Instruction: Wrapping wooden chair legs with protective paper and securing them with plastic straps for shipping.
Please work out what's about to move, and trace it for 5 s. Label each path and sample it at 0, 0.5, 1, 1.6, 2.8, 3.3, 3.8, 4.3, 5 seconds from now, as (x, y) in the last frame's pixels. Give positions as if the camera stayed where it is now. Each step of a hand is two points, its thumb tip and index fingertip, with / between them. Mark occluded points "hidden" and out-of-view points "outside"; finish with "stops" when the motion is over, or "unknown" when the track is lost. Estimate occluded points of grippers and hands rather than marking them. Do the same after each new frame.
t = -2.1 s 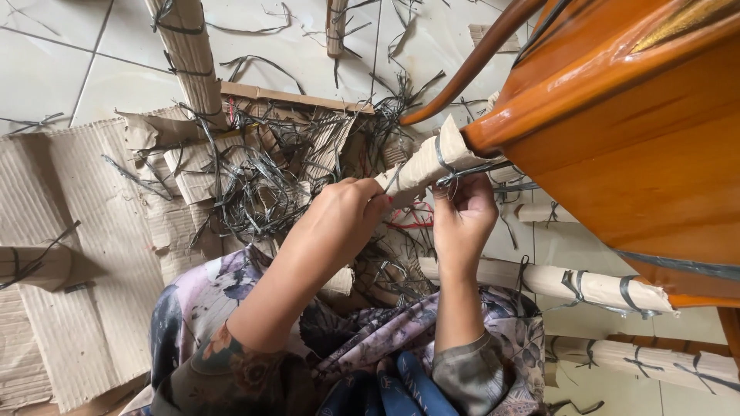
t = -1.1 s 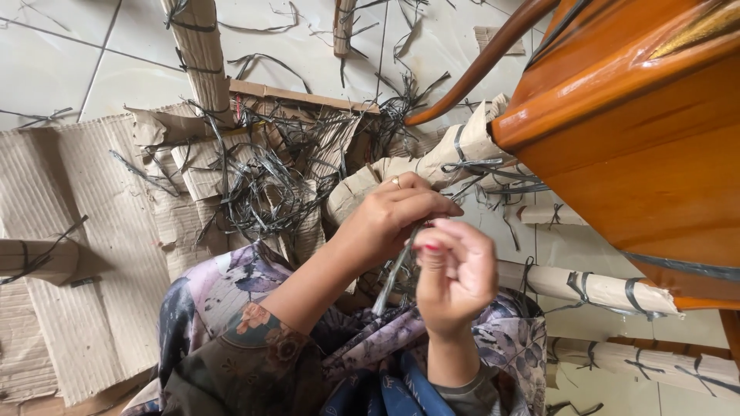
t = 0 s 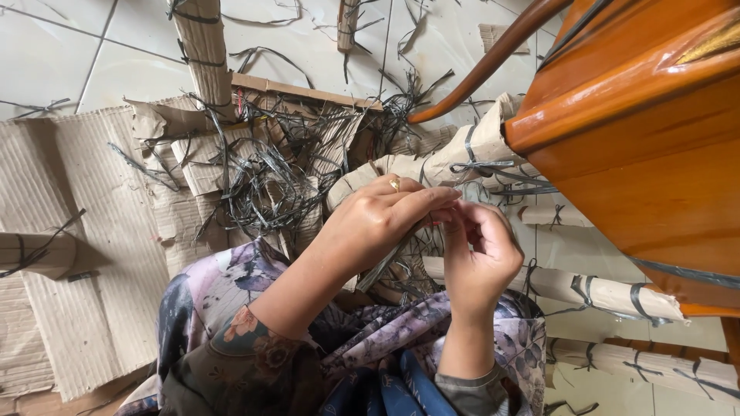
dark grey plastic strap: (405, 240) (406, 240) (410, 248) (413, 252) (414, 231) (434, 210) (424, 210) (425, 208) (414, 204)
left hand: (442, 209)/(445, 196) (442, 212)/(448, 196) (435, 212)/(453, 207) (436, 219)/(453, 220) (430, 217)/(429, 206) (420, 195)/(418, 194) (420, 196)/(419, 194) (413, 192)/(410, 191) (405, 192)/(403, 189)
right hand: (447, 200)/(451, 201) (442, 204)/(444, 208) (449, 215)/(446, 191) (461, 207)/(449, 186) (474, 205)/(442, 203) (492, 223)/(451, 239) (461, 224)/(438, 246) (466, 221)/(447, 249) (449, 216)/(435, 248)

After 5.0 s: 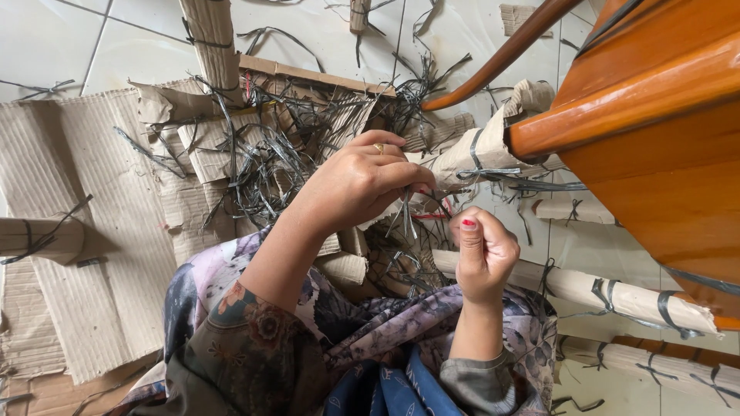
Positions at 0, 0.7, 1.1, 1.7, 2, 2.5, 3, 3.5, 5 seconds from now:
dark grey plastic strap: (432, 199) (431, 200) (430, 198) (415, 195) (415, 193) (423, 191) (419, 188) (431, 196) (423, 202)
corrugated cardboard leg wrap: (456, 159) (455, 160) (453, 160) (440, 164) (442, 160) (445, 167) (440, 194) (432, 179) (432, 179)
left hand: (425, 186)/(423, 183) (421, 182)/(420, 182) (420, 182)/(419, 182) (410, 179)/(409, 180) (409, 176)/(409, 178) (406, 172)/(417, 168) (396, 175)/(405, 170) (421, 202)/(411, 216) (411, 203)/(408, 204)
right hand: (468, 212)/(451, 244) (463, 213)/(448, 244) (460, 213)/(444, 244) (438, 216)/(427, 242) (438, 216)/(428, 242) (466, 198)/(449, 222) (467, 200)/(464, 204) (456, 212)/(462, 246) (432, 214)/(431, 210)

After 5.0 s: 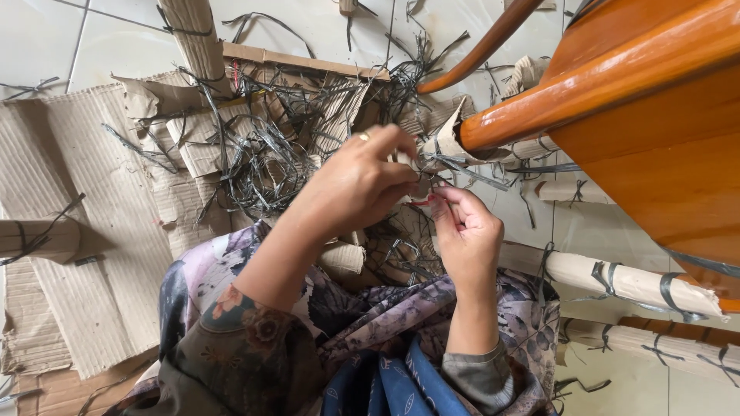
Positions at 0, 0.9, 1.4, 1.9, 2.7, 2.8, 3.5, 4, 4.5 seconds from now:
left hand: (410, 185)/(407, 187) (419, 183)/(412, 192) (386, 225)/(366, 229) (313, 131)/(353, 82) (414, 184)/(417, 183) stops
right hand: (433, 197)/(431, 193) (427, 201)/(426, 198) (425, 201)/(423, 197) (418, 204)/(420, 199) (420, 204)/(419, 204) (419, 205)/(417, 204) (398, 211)/(398, 220) (395, 212)/(399, 225) (395, 214)/(396, 226)

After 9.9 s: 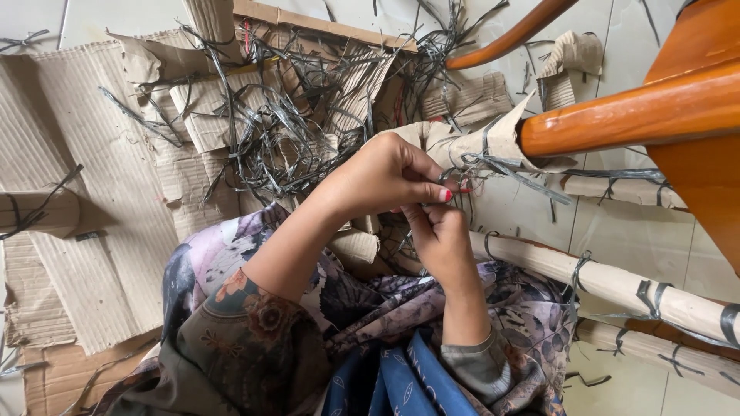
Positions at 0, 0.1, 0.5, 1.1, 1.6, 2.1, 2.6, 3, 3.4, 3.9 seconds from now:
dark grey plastic strap: (451, 183) (451, 183) (448, 179) (444, 176) (444, 176) (445, 177) (439, 174) stops
left hand: (443, 197)/(449, 186) (444, 199)/(448, 186) (439, 199)/(447, 188) (435, 196)/(442, 182) (438, 189)/(441, 187) (438, 190)/(438, 188) (430, 191)/(427, 191) (427, 189)/(424, 193) (426, 193)/(423, 194) (421, 191)/(417, 191)
right hand: (399, 196)/(399, 233) (397, 195)/(398, 234) (414, 208)/(417, 210) (437, 200)/(451, 175) (433, 191)/(448, 178) (432, 191)/(446, 179) (430, 188)/(438, 180) (428, 189)/(437, 181) (427, 189)/(434, 181) (418, 194)/(426, 182)

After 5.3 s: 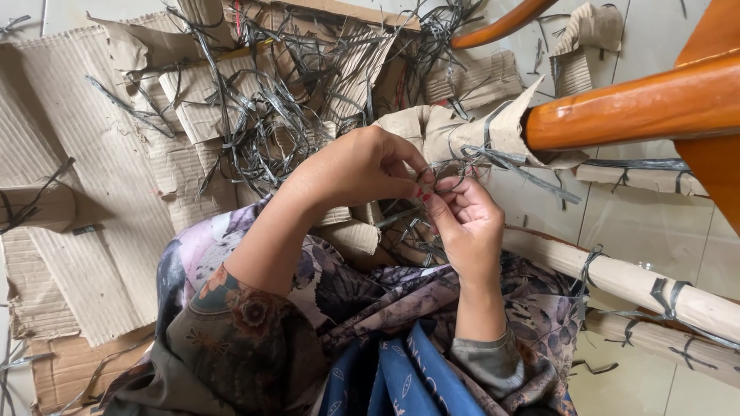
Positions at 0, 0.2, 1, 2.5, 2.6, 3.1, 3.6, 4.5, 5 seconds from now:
dark grey plastic strap: (442, 176) (447, 174) (466, 177) (458, 173) (459, 173) (459, 172) (456, 173) (455, 176) (459, 172)
left hand: (411, 197)/(422, 180) (434, 191)/(435, 170) (451, 181)/(449, 171) (459, 191)/(456, 180) (455, 190)/(455, 178) (452, 192)/(451, 185) (439, 191)/(450, 182) (445, 188)/(441, 175) (446, 185)/(443, 166)
right hand: (426, 194)/(435, 189) (427, 194)/(435, 191) (494, 183)/(464, 191) (427, 196)/(416, 225) (444, 192)/(423, 214) (472, 186)/(468, 177) (459, 176)/(464, 176) (456, 177)/(450, 175) (453, 188)/(446, 183)

